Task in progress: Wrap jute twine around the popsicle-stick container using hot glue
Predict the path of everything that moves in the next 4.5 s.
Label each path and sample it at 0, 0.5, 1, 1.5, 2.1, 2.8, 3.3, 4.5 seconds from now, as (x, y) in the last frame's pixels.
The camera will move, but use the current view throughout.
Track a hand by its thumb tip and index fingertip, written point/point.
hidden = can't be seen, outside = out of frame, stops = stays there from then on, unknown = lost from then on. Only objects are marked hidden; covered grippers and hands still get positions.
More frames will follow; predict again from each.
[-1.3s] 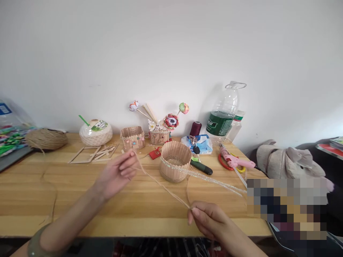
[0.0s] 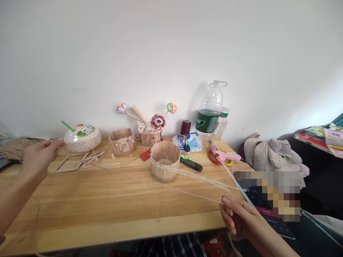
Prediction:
round popsicle-stick container: (165, 161) (165, 161) (165, 161) (165, 161) (167, 174) stops
length of jute twine: (142, 180) (172, 198) (142, 183) (156, 228) (165, 214) (164, 206) (164, 202) (162, 200)
right hand: (220, 195)/(230, 219) (205, 201)/(213, 215) (201, 203)/(197, 197) (176, 199)/(177, 212) (181, 183)/(181, 189) (171, 170)/(166, 170) (173, 172)/(165, 167) (169, 165)/(167, 169)

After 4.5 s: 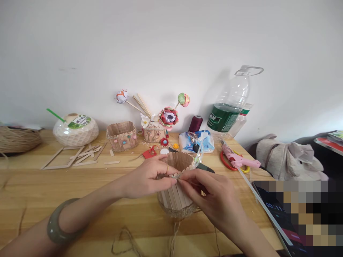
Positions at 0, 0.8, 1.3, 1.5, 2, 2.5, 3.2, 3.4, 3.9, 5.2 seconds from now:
length of jute twine: (175, 234) (202, 227) (205, 222) (206, 221) (206, 222) (208, 222) (210, 220) (209, 219) (210, 218) (201, 218)
left hand: (176, 181)/(182, 189) (173, 180)/(173, 192) (170, 180)/(170, 192) (171, 178)/(169, 191) (170, 178)/(165, 189) (170, 179)/(161, 189) (167, 171)/(163, 180) (162, 171)/(174, 172) (178, 169)/(175, 181) (172, 169)/(160, 176)
right hand: (183, 179)/(180, 185) (200, 165)/(200, 169) (198, 163)/(196, 170) (198, 164)/(197, 169) (193, 166)/(199, 174) (195, 167)/(201, 175) (193, 161)/(192, 155) (188, 163)/(183, 162) (190, 165)/(183, 162) (179, 167)/(176, 168)

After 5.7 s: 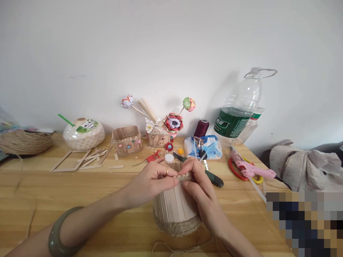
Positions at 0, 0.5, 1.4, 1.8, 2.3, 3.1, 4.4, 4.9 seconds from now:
round popsicle-stick container: (176, 203) (176, 201) (176, 200) (169, 200) (172, 192) (173, 179) stops
length of jute twine: (205, 243) (206, 245) (218, 241) (217, 245) (217, 242) (209, 229) stops
left hand: (177, 181)/(163, 190) (174, 175)/(177, 190) (165, 189)/(171, 194) (153, 197)/(167, 190) (160, 178)/(171, 180) (173, 170)/(179, 166) (173, 169)/(175, 172) (172, 169)/(171, 175)
right hand: (187, 180)/(182, 179) (185, 173)/(182, 180) (194, 179)/(184, 181) (193, 186)/(181, 183) (191, 179)/(184, 179) (191, 170)/(188, 168) (187, 170)/(184, 169) (185, 174)/(183, 174)

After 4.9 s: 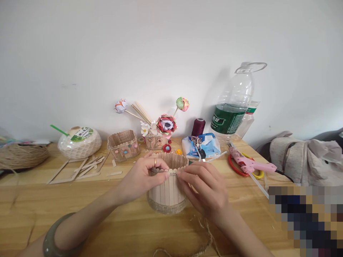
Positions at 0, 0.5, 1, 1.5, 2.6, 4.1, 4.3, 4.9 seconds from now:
round popsicle-stick container: (167, 184) (168, 184) (168, 183) (168, 184) (168, 187) (177, 184) (177, 182) (178, 184)
length of jute twine: (208, 236) (209, 235) (210, 235) (210, 236) (213, 236) (158, 208) (159, 208) (158, 211)
left hand: (167, 172)/(167, 178) (171, 171)/(164, 180) (168, 176)/(162, 179) (168, 173)/(162, 179) (164, 172)/(157, 175) (168, 181)/(185, 166) (170, 183)/(182, 166) (168, 182)/(181, 172)
right hand: (181, 176)/(178, 177) (182, 174)/(180, 176) (184, 173)/(181, 176) (187, 173)/(181, 173) (187, 171)/(185, 176) (162, 225)/(157, 223) (162, 227)/(158, 229) (161, 229)/(163, 238)

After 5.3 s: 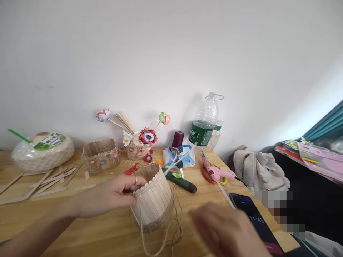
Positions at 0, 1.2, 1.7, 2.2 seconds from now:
round popsicle-stick container: (152, 198) (163, 199) (162, 199) (163, 202)
length of jute twine: (162, 244) (165, 245) (171, 245) (177, 224)
pink hot glue gun: (216, 173) hidden (223, 216) hidden
left hand: (140, 203)/(159, 195) (153, 202)/(165, 195) (155, 209)/(168, 208) (157, 211)/(166, 215)

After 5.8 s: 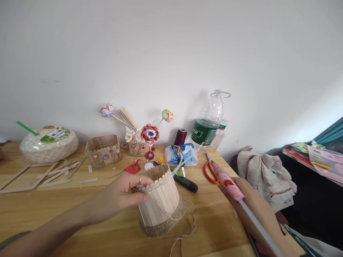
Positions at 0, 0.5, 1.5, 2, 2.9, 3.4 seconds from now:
round popsicle-stick container: (159, 200) (152, 206) (151, 210) stops
length of jute twine: (185, 223) (177, 223) (172, 232) (171, 237) (173, 238) (174, 237)
pink hot glue gun: (228, 183) (208, 179) (217, 185) stops
left hand: (148, 198)/(163, 192) (144, 199)/(158, 197) (139, 199)/(145, 205) (138, 202)/(145, 210) (138, 203)/(149, 212) (138, 205)/(146, 213)
right hand: (225, 188)/(223, 185) (223, 182)/(216, 179) (172, 184)/(174, 189) (174, 184)/(177, 192) (176, 182)/(177, 190) (172, 184)/(175, 190)

